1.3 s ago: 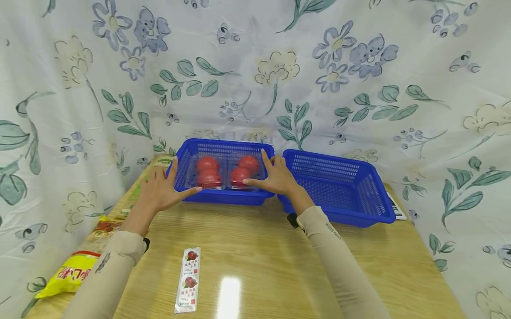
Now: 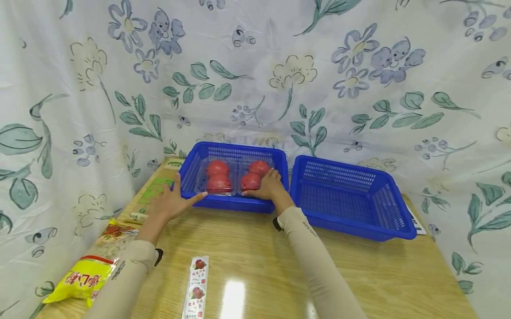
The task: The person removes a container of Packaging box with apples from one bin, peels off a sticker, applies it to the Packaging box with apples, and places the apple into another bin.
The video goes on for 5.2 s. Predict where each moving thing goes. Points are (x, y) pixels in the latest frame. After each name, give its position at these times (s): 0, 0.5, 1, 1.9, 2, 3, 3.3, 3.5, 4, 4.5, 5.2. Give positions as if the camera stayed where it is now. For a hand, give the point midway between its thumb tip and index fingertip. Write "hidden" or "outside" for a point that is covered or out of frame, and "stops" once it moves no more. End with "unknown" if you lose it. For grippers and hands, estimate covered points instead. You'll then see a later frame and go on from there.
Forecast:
clear plastic box of apples: (255, 176) (254, 177) (250, 177) (247, 177) (247, 177) (261, 165) (267, 180) (271, 201) (273, 220) (270, 220) (276, 234)
left hand: (184, 183) (184, 183) (184, 183) (184, 183) (184, 183) (185, 181) (205, 176) (223, 184) (243, 208) (239, 216) (248, 230)
right hand: (253, 180) (253, 180) (252, 180) (251, 178) (251, 178) (268, 164) (277, 174) (281, 189) (281, 205) (292, 211) (288, 235)

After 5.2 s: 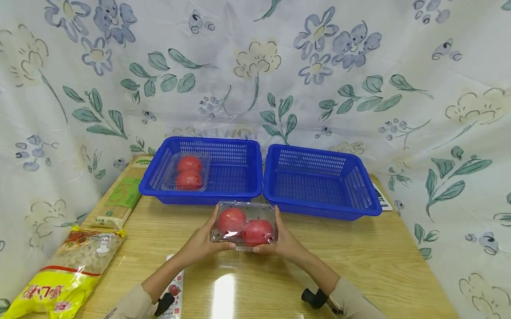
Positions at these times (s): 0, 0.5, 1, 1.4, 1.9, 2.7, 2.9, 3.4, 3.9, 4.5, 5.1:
white sticker backing strip: (174, 288) (174, 288) (174, 288) (174, 287) (191, 269) (229, 241) (233, 235) (227, 237) (223, 243) (217, 248) (186, 248)
apple label sticker: (175, 300) (175, 300) (175, 300) (175, 300) (196, 281) (232, 256) (235, 251) (233, 248) (231, 249) (234, 250) (249, 227)
left hand: (220, 224) (221, 223) (186, 238) (169, 260) (177, 244) (209, 243) (220, 261) (226, 264) (212, 246) (212, 247) (177, 240)
right hand: (260, 225) (260, 225) (265, 226) (256, 227) (207, 282) (219, 264) (222, 259) (221, 258) (222, 262) (224, 257) (240, 236)

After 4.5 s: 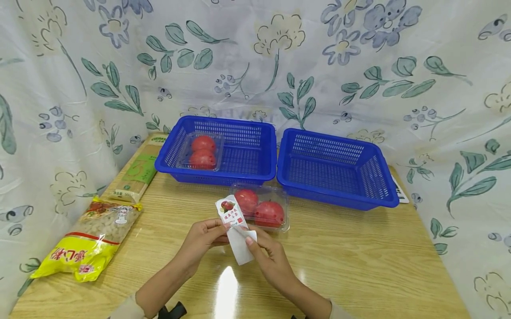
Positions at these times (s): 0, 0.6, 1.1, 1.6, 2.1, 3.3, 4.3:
white sticker backing strip: (236, 230) (204, 227) (198, 232) stops
apple label sticker: (247, 233) (263, 212) (254, 212) (251, 219) (244, 217) (253, 215) (254, 202)
left hand: (226, 228) (191, 219) (212, 219) (240, 231) (237, 228) (241, 226) (241, 214)
right hand: (238, 239) (254, 220) (247, 220) (247, 222) (246, 216) (249, 204) (254, 195)

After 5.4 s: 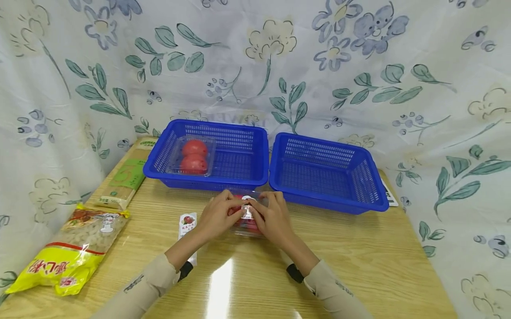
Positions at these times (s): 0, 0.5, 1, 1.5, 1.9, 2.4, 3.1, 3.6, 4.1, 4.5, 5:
clear plastic box of apples: (248, 214) (248, 214) (249, 214) (248, 226) (246, 228) (242, 228) (243, 230) (254, 226) (293, 185) (307, 168) (310, 160)
apple label sticker: (247, 208) (248, 207) (248, 208) (244, 214) (241, 215) (240, 215) (240, 220) (251, 213) (292, 173) (309, 155) (311, 148)
left hand: (241, 208) (244, 207) (238, 204) (222, 209) (222, 213) (221, 214) (220, 218) (219, 201) (241, 181) (264, 181) (280, 179)
right hand: (244, 204) (245, 206) (254, 209) (257, 233) (254, 230) (248, 228) (249, 231) (263, 226) (302, 188) (317, 170) (316, 159)

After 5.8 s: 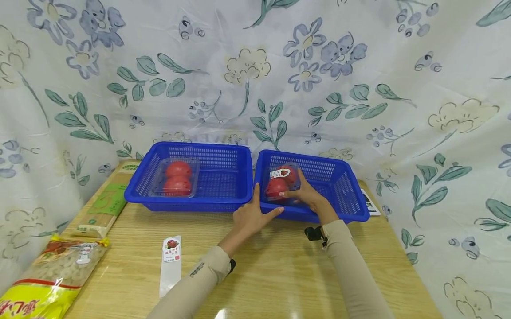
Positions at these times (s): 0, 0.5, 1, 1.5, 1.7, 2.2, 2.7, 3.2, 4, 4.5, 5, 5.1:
clear plastic box of apples: (176, 178) (176, 178) (176, 178) (176, 178) (176, 178) (173, 179) (173, 178) (172, 176) (171, 172) (175, 174) (186, 169) (189, 170)
left hand: (264, 195) (264, 195) (238, 195) (148, 193) (124, 187) (122, 184) (135, 186) (135, 186) unknown
right hand: (286, 180) (285, 185) (282, 169) (206, 170) (188, 176) (181, 182) (181, 182) (178, 179) (176, 173) (183, 174) (201, 165) (205, 165)

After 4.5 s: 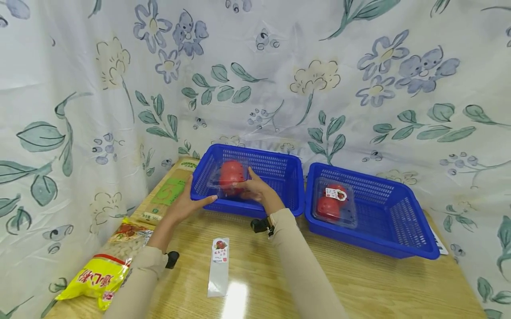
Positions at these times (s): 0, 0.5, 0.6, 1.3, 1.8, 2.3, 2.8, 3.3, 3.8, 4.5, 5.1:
clear plastic box of apples: (230, 176) (244, 173) (247, 175) (265, 216) (274, 222) (286, 233) (290, 246) stops
white sticker backing strip: (219, 267) (219, 267) (219, 267) (219, 267) (219, 267) (219, 267) (219, 267) (219, 267) (219, 267) (226, 267) (258, 277)
left hand: (196, 184) (187, 177) (186, 172) (238, 202) (244, 211) (255, 225) (259, 239) (261, 236) (237, 236) (222, 247) (256, 251)
right hand: (237, 177) (258, 171) (263, 172) (281, 200) (298, 200) (302, 233) (302, 246) (301, 244) (312, 245) (299, 252) (251, 282)

